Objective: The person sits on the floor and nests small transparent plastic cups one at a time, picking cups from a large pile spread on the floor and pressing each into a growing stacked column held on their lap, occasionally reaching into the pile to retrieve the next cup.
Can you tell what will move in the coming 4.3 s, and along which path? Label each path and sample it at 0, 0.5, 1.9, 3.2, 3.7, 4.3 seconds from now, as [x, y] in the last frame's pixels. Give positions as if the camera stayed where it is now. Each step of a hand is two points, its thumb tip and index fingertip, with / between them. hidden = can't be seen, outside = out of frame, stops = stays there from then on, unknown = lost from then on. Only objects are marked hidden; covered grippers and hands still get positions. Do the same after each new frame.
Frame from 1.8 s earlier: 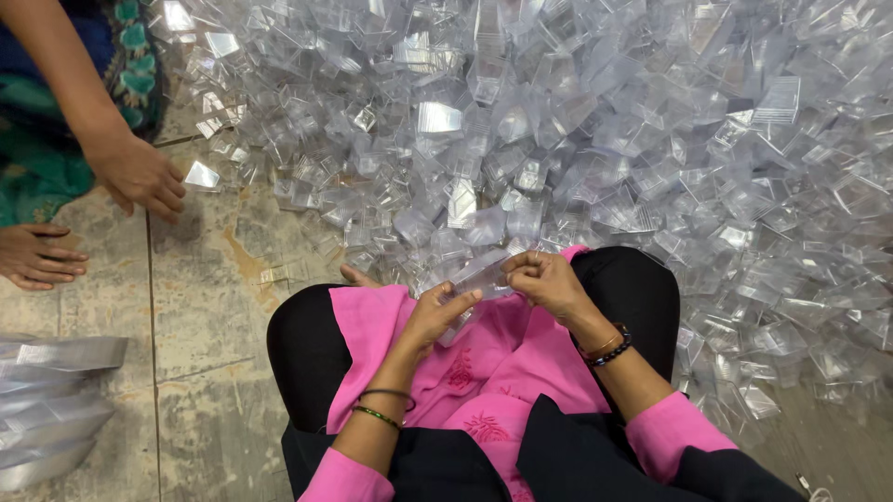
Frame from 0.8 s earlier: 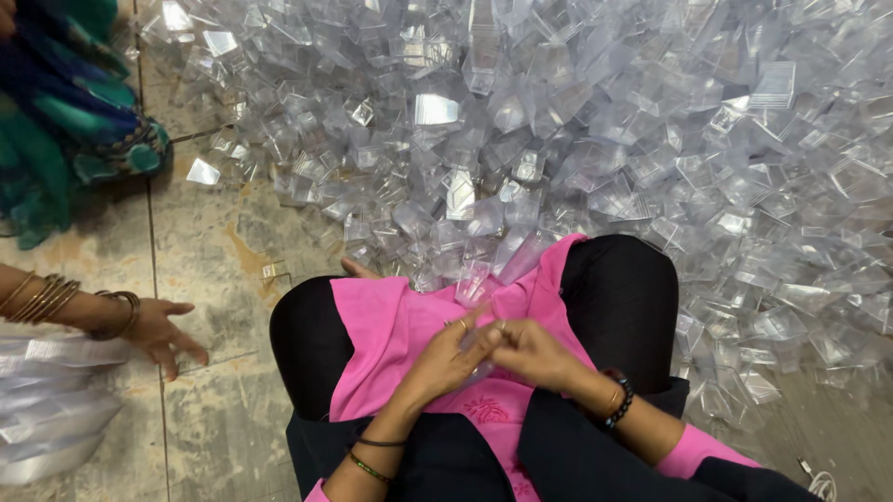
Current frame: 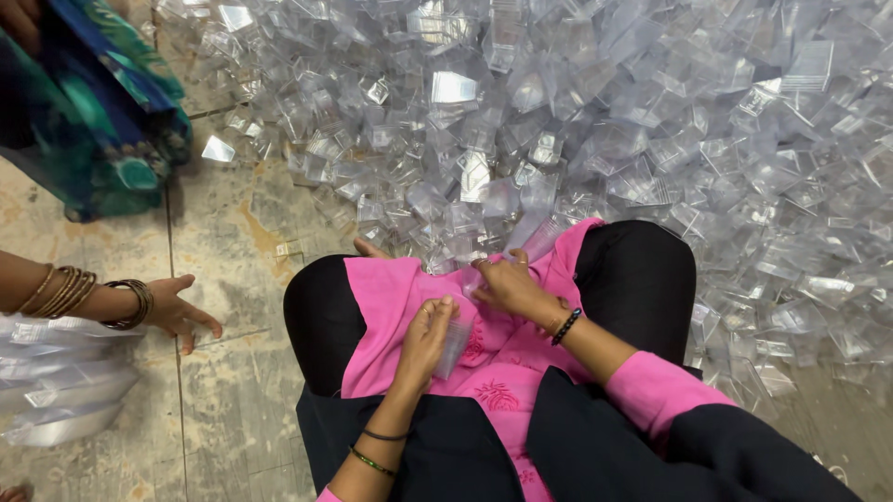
stack of clear plastic cups: [451, 346] [464, 330] [478, 309] [464, 318] [471, 334] [441, 337]
left hand: [445, 301]/[455, 312] [467, 285]/[470, 284] [489, 263]/[495, 265] [472, 267]/[457, 263] [485, 286]/[467, 278] [409, 294]/[435, 286]
right hand: [475, 288]/[476, 264] [515, 287]/[506, 265] [520, 243]/[514, 242] [565, 242]/[565, 226] [566, 254]/[565, 236] [533, 208]/[521, 199]

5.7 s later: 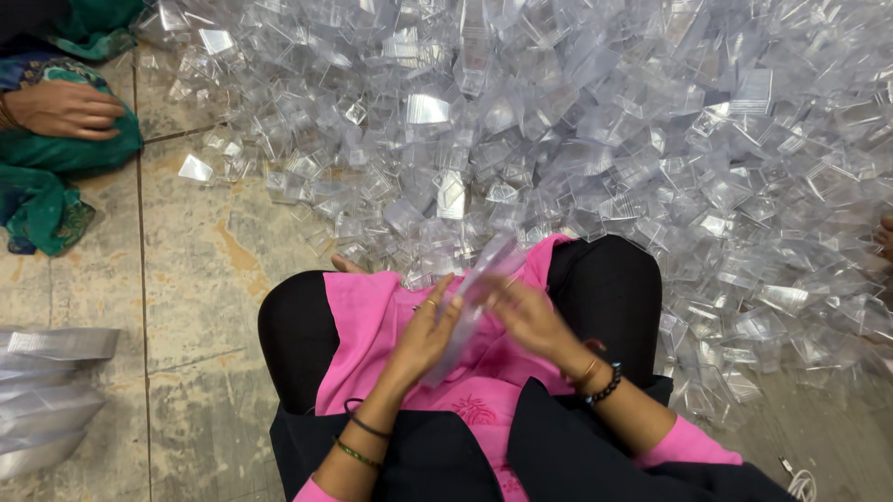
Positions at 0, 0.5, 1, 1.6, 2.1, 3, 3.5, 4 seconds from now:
stack of clear plastic cups: [451, 339] [429, 326] [466, 374] [454, 366] [451, 384] [105, 426] [139, 416] [139, 416]
short stack of clear plastic cups: hidden hidden hidden hidden hidden [466, 307] [477, 342] [516, 282]
left hand: [458, 301]/[452, 276] [399, 284]/[434, 271] [454, 314]/[502, 335] [423, 314]/[468, 317] [425, 329]/[465, 343] [210, 374]/[177, 385] [447, 238]/[450, 220] [425, 286]/[417, 244]
right hand: [488, 300]/[477, 283] [506, 172]/[514, 153] [474, 317]/[455, 306] [464, 340]/[453, 310] [485, 304]/[455, 310] [463, 303]/[466, 291] [480, 340]/[479, 331] [535, 286]/[522, 275]

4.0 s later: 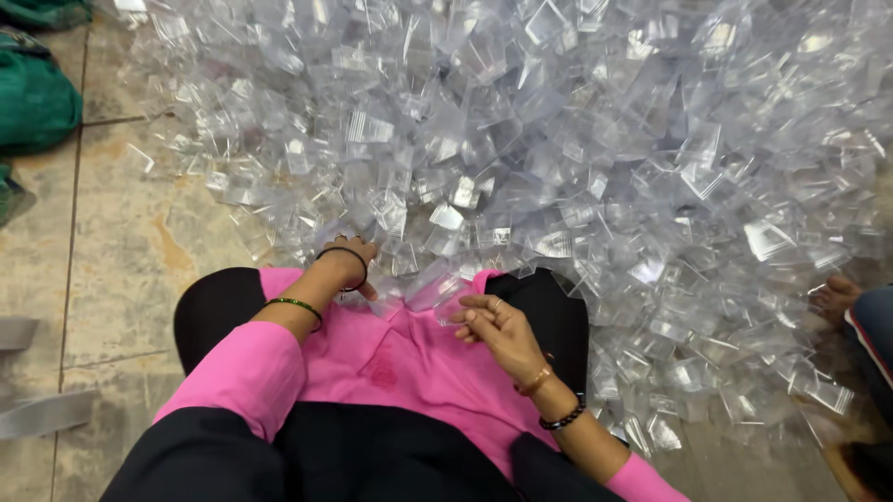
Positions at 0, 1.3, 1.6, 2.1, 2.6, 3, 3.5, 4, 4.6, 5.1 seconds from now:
stack of clear plastic cups: hidden hidden hidden hidden hidden hidden [430, 241] [407, 280] [398, 293] [414, 291]
short stack of clear plastic cups: [452, 310] [437, 305] [385, 302] [399, 341] [427, 386] [450, 358] [429, 357] [413, 351] stops
left hand: [370, 300]/[369, 254] [373, 286]/[357, 265] [378, 300]/[367, 283] [403, 342]/[408, 304] [433, 405]/[439, 371] [456, 368]/[463, 348] [449, 325]/[430, 290] [394, 273]/[403, 249] [402, 303]/[401, 267] [388, 291]/[390, 275]
right hand: [470, 316]/[460, 303] [463, 305]/[459, 285] [418, 318]/[413, 293] [410, 365]/[407, 332] [358, 237]/[350, 216] [364, 223]/[355, 208] [439, 243]/[437, 227] [435, 271]/[437, 244] [419, 304]/[418, 293] [444, 300]/[440, 286]

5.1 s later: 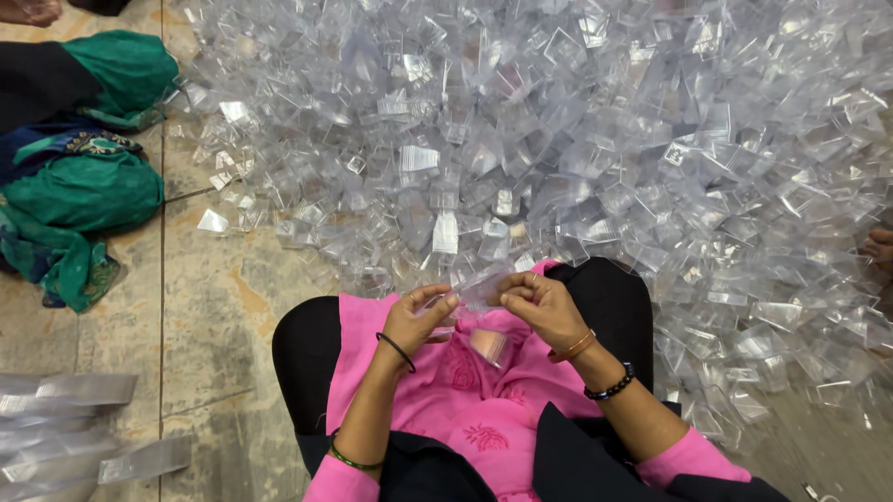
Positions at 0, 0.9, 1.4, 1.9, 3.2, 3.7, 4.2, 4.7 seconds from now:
stack of clear plastic cups: [477, 293] [456, 316] [459, 317] [477, 301] [497, 318] [497, 343] stops
short stack of clear plastic cups: [487, 344] [487, 344] [487, 344] [487, 344] [461, 358] [429, 338] [432, 329] [449, 327]
left hand: [450, 300]/[448, 288] [440, 282]/[467, 291] [475, 317]/[472, 293] [472, 312]/[463, 285] [475, 337]/[468, 328] [421, 316]/[431, 310] [430, 307]/[438, 301] [446, 307]/[453, 302]
right hand: [506, 298]/[499, 287] [484, 317]/[472, 308] [489, 324]/[478, 312] [501, 312]/[493, 304] [495, 332]/[514, 305] [545, 278]/[550, 258] [565, 188]/[575, 161] [581, 175]/[581, 139]

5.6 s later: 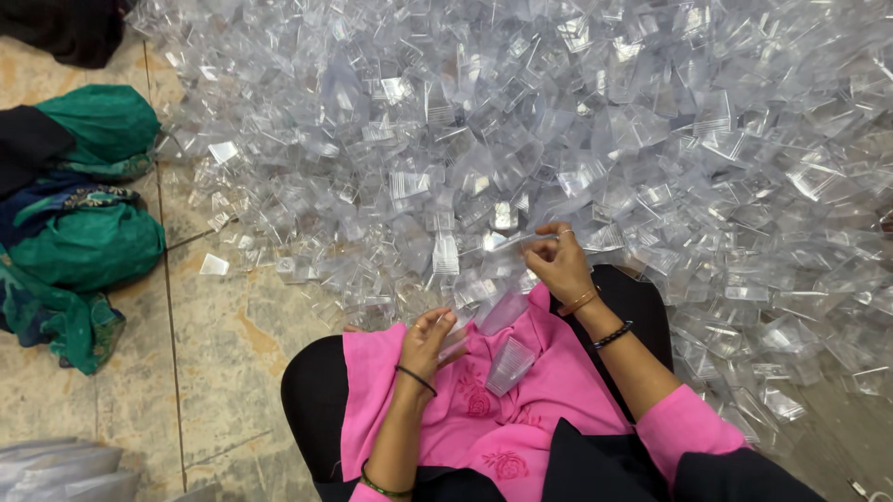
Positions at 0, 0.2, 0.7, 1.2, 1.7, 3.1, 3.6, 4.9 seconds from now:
stack of clear plastic cups: [509, 367] [509, 367] [509, 367] [509, 367] [511, 362] [528, 355] [490, 387] [505, 400]
short stack of clear plastic cups: [449, 343] [441, 344] [467, 337] [453, 369] [464, 395] hidden hidden hidden
clear plastic cup: [530, 248] [533, 241] [527, 256] [541, 300] hidden [576, 304] hidden hidden
left hand: [449, 317]/[448, 311] [440, 319]/[439, 313] [455, 302]/[478, 309] [461, 344]/[468, 337] [467, 370]/[471, 358] [542, 383]/[513, 322] [508, 390]/[486, 337] [481, 342]/[462, 309]
right hand: [528, 252]/[541, 230] [532, 247]/[547, 228] [537, 270]/[554, 249] [551, 308]/[560, 273] [528, 326]/[530, 303] [590, 312]/[585, 301] [493, 369]/[491, 369] [493, 347]/[486, 333]

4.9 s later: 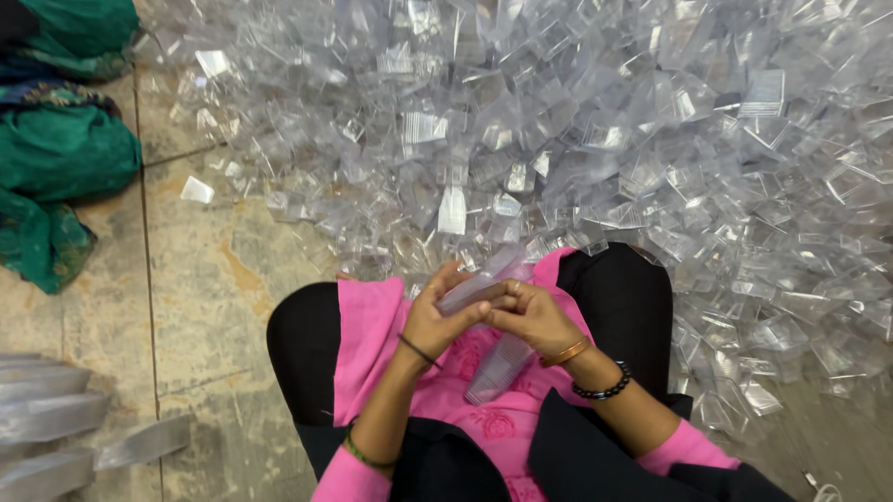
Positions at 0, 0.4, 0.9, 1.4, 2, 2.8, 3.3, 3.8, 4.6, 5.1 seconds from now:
stack of clear plastic cups: [498, 370] [498, 370] [498, 370] [498, 370] [500, 357] [497, 337] [472, 314] [470, 329] [482, 349] [330, 409]
left hand: [479, 308]/[462, 271] [483, 310]/[474, 283] [444, 299]/[433, 276] [464, 311]/[469, 306] [446, 267]/[430, 268] [462, 338]/[464, 319] [442, 336]/[462, 312] [441, 333]/[464, 310] [424, 334]/[451, 296] [312, 371]/[311, 341]
right hand: [490, 314]/[483, 298] [491, 312]/[482, 302] [515, 304]/[510, 288] [506, 327]/[496, 294] [525, 341]/[522, 328] [528, 325]/[524, 311] [518, 336]/[507, 291] [509, 336]/[501, 305] [517, 346]/[517, 315] [413, 400]/[397, 346]

